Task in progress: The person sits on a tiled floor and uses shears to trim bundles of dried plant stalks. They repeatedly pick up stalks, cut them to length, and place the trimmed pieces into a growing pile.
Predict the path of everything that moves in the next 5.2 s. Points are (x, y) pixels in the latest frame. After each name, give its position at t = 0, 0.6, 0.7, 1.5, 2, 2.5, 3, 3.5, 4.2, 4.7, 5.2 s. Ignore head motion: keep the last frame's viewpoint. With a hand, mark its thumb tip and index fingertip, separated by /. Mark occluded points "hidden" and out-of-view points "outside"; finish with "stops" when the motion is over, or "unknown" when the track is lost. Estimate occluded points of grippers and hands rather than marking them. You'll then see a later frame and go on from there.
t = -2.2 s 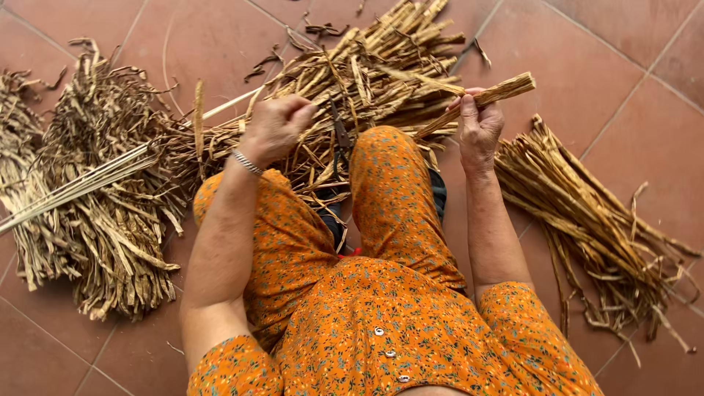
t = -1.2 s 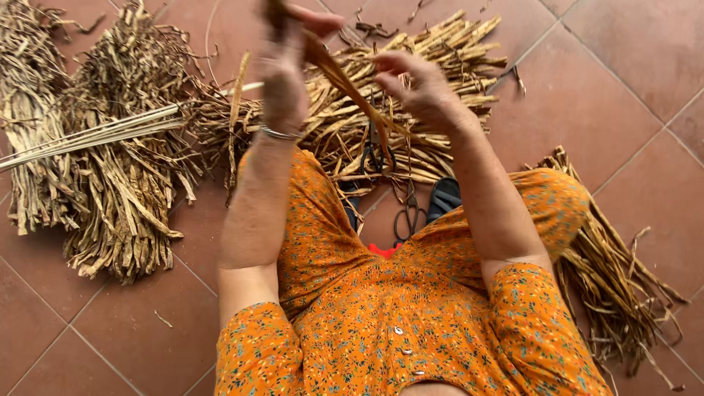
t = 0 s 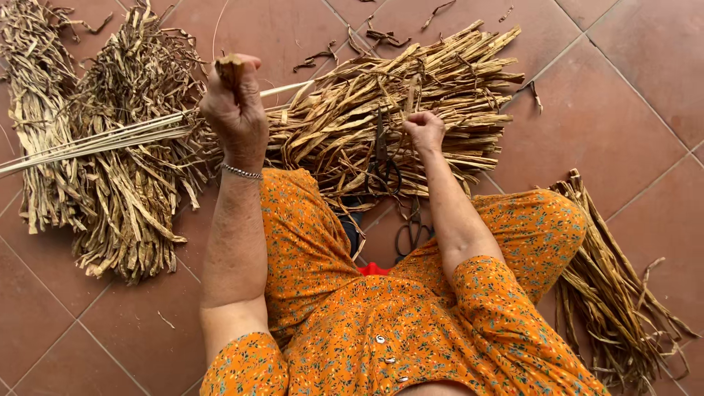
handful of dried stalks: (233, 79) (342, 105) (345, 99) (180, 97) (345, 91) (342, 100) (360, 105) (250, 89) (103, 138) (195, 56) (274, 74)
large black-handled shears: (381, 154) (381, 154) (381, 154) (381, 154) (381, 154) (381, 154) (381, 154) (385, 152) (442, 152) (458, 145) (470, 109)
left hand: (241, 65)/(249, 64) (357, 98)/(368, 98) (357, 98)/(371, 98) (179, 92)/(174, 82) (358, 86)/(369, 92) (355, 88)/(368, 78) (366, 90)/(376, 98) (153, 55)/(173, 65) (21, 76)/(47, 82) (202, 45)/(203, 37) (283, 65)/(280, 64)
right hand: (398, 118)/(402, 111) (372, 130)/(369, 120) (365, 129)/(364, 122) (397, 98)/(396, 90) (377, 140)/(382, 133) (376, 133)/(381, 121) (375, 155)/(387, 149) (395, 152)/(391, 147) (457, 155)/(457, 158) (477, 134)/(486, 135) (378, 87)/(425, 70)

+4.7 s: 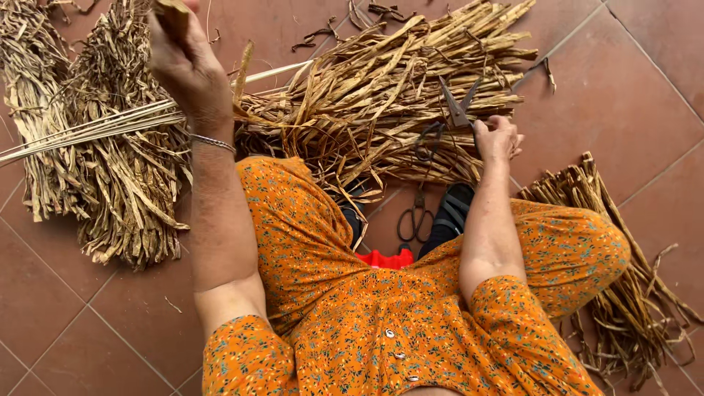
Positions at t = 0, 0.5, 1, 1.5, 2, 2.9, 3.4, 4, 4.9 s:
handful of dried stalks: (176, 24) (260, 43) (283, 11) outside (293, 15) (234, 30) (265, 14) (301, 21) (295, 30)
large black-handled shears: (458, 120) (470, 80) stops
left hand: (182, 12)/(184, 4) (269, 33)/(266, 32) outside outside outside (258, 26)/(273, 35) (288, 6)/(293, 12) outside outside
right hand: (479, 109)/(489, 109) (376, 59)/(426, 40) (362, 33)/(365, 10) (356, 32)/(342, 34) (331, 47)/(317, 44) (351, 39)/(396, 32) (365, 28)/outside (356, 32)/outside (351, 54)/(331, 24)

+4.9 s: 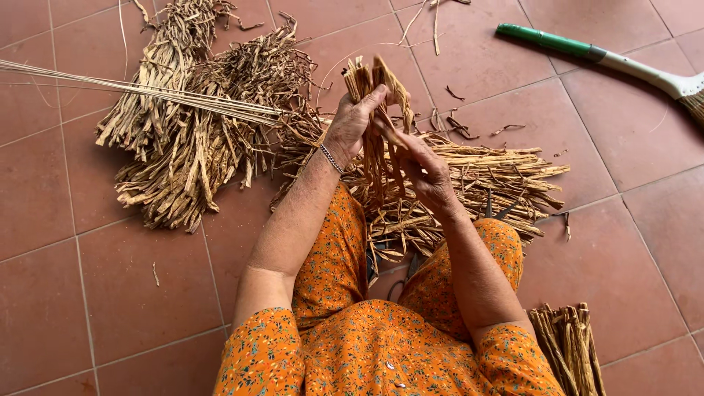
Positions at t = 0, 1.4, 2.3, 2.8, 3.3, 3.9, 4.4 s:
handful of dried stalks: (372, 126) (396, 136) (381, 167) (346, 166) (342, 160) (396, 154) (310, 124)
left hand: (381, 86)/(386, 89) (412, 137)/(411, 136) (416, 149)/(412, 149) (334, 119)/(335, 128) (375, 124)/(372, 123) (413, 157)/(411, 147) (335, 126)/(339, 130)
right hand: (403, 160)/(400, 135) (416, 145)/(407, 142) (401, 168)/(399, 162) (424, 209)/(425, 221) (435, 209)/(436, 214) (406, 177)/(406, 177) (440, 206)/(440, 216)

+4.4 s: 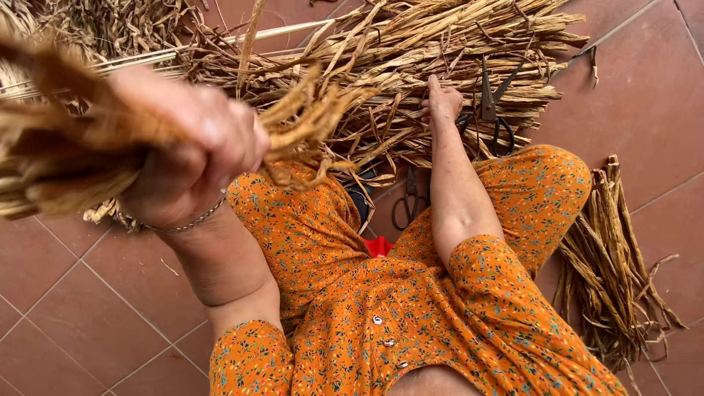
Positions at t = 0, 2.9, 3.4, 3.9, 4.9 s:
handful of dried stalks: (154, 132) hidden (349, 24) (145, 86) (284, 175)
right hand: (431, 77)/(433, 89) (403, 125)/(404, 120) (344, 109)/outside (379, 60)/(399, 58) (350, 107)/(359, 102)

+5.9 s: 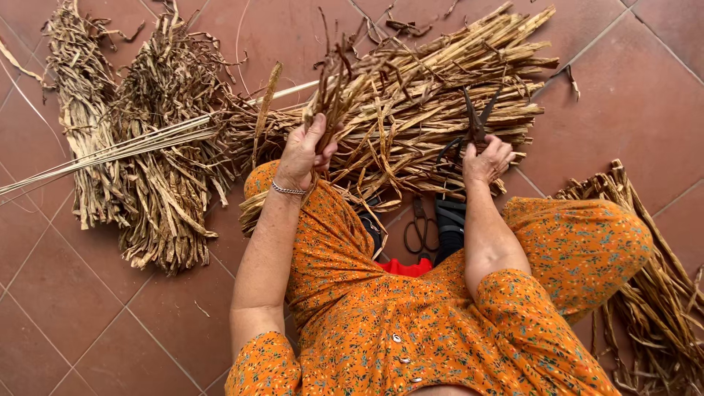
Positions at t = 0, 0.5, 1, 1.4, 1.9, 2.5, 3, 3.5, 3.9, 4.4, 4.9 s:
handful of dried stalks: (308, 143) (302, 147) (307, 138) (309, 135) (287, 141) (294, 147) (305, 148) (300, 147) (301, 154) stops
large black-handled shears: (475, 130) (483, 132) (501, 121) (481, 199) (391, 241) (392, 218) (405, 229) (414, 230) (402, 234) (418, 232) (407, 245)
left hand: (320, 116)/(335, 131) (320, 119)/(323, 130) (320, 111)/(331, 123) (315, 99)/(328, 110) (289, 106)/(312, 114) (311, 114)/(316, 130) (337, 124)/(343, 121) (324, 119)/(332, 124) (328, 131)/(337, 131) (331, 132)/(334, 146) (330, 125)/(342, 124)
right hand: (470, 139)/(493, 129) (466, 144)/(497, 132) (483, 100)/(493, 95) (485, 96)/(479, 72) (433, 183)/(388, 162) (400, 173)/(386, 154) (392, 175)/(415, 123) (410, 167)/(408, 137) (414, 170)/(397, 133) (412, 164)/(407, 138) (403, 178)/(405, 140)

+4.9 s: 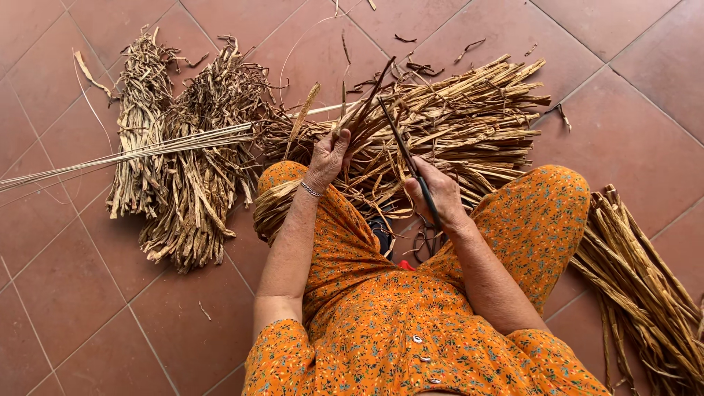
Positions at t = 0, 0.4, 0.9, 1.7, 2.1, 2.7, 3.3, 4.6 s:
handful of dried stalks: (323, 157) (329, 164) (329, 166) (305, 159) (305, 166) (303, 168) (301, 169) (293, 162)
large black-handled shears: (411, 165) (408, 159) (417, 158) (432, 159) (389, 165) (431, 147) (388, 176) (399, 173)
left hand: (348, 131)/(358, 136) (365, 143)/(364, 132) (368, 148)/(367, 131) (317, 132)/(328, 142) (324, 147)/(336, 149) (320, 148)/(328, 158) (318, 149)/(330, 149) (293, 137)/(317, 133)
right hand: (409, 180)/(413, 154) (403, 175)/(411, 154) (415, 170)/(415, 148) (446, 166)/(412, 159) (418, 164)/(372, 166) (445, 150)/(413, 154) (404, 185)/(380, 168) (408, 164)/(387, 178)

